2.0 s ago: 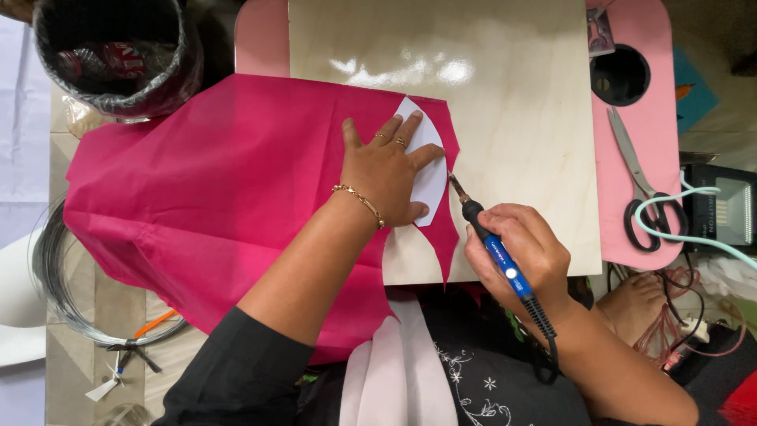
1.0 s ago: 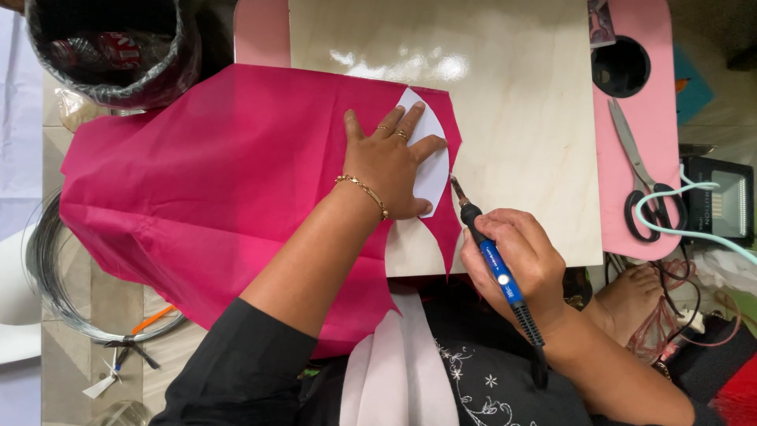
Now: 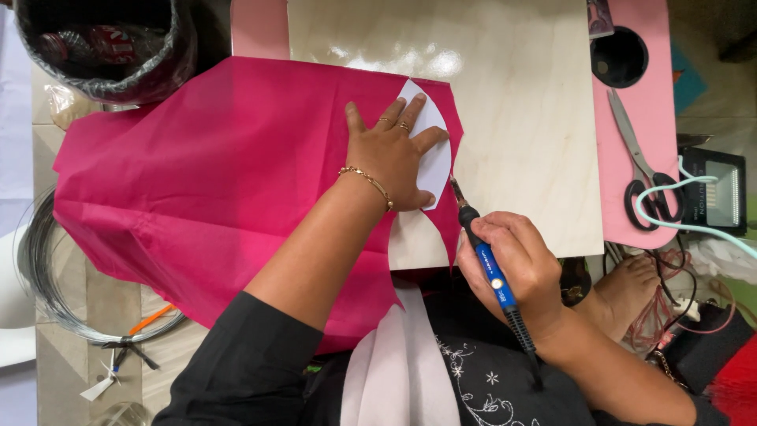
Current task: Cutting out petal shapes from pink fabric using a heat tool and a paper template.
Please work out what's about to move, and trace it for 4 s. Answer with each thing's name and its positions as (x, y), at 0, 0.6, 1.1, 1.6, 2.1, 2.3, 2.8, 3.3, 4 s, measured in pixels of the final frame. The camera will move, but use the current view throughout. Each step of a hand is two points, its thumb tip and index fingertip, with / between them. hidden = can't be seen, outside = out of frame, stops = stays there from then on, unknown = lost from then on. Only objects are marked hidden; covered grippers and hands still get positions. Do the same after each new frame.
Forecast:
blue and black soldering iron: (487, 260) (481, 267) (478, 276) (473, 288) (467, 297) (466, 298) (464, 305) (463, 314) (509, 227)
right hand: (469, 230)/(478, 235) (463, 239)/(473, 239) (459, 250)/(468, 249) (454, 258)/(463, 262) (449, 266)/(457, 263) (447, 268)/(456, 267) (443, 277)/(452, 271) (442, 284)/(450, 284) (456, 219)/(496, 206)

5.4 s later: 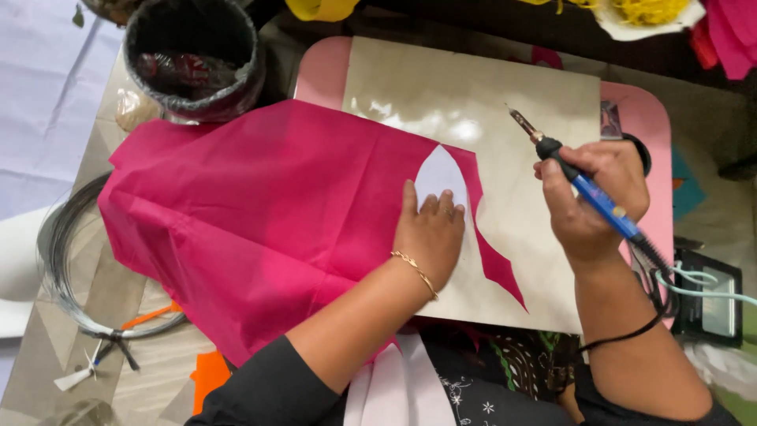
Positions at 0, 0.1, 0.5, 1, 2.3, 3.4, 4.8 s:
blue and black soldering iron: (594, 194) (584, 166) (541, 116) (479, 155) (476, 157) (481, 144) (488, 133)
left hand: (451, 232)/(458, 204) (456, 237)/(459, 205) (500, 268)/(456, 205) (506, 281)/(460, 209) (507, 281)/(458, 207) (511, 267)/(454, 202) (520, 252)/(453, 192)
right hand: (549, 153)/(566, 156) (534, 135)/(552, 138) (468, 145)/(488, 128) (432, 184)/(442, 176) (432, 184)/(442, 174) (436, 169)/(444, 159) (445, 153)/(452, 147)

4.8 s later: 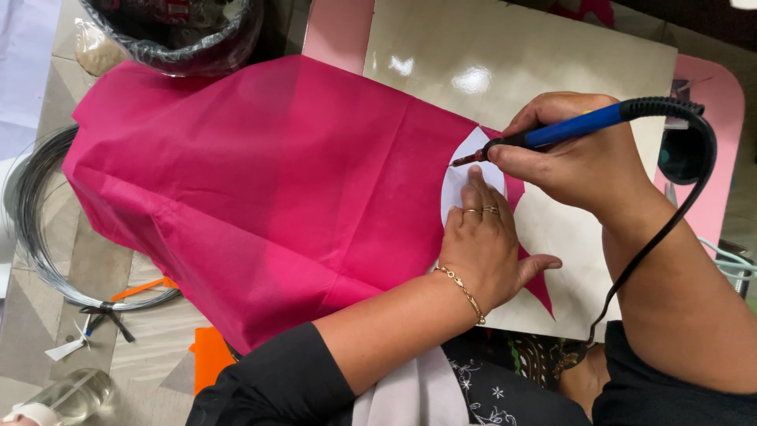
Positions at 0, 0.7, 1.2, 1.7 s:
blue and black soldering iron: (558, 131) (564, 124) (568, 119) (571, 116)
left hand: (561, 262)/(489, 185) (563, 251)/(485, 175) (564, 245)/(486, 171) (564, 240)/(484, 168)
right hand: (497, 149)/(508, 143) (502, 142)/(513, 138) (504, 136)/(517, 133) (511, 133)/(522, 131)

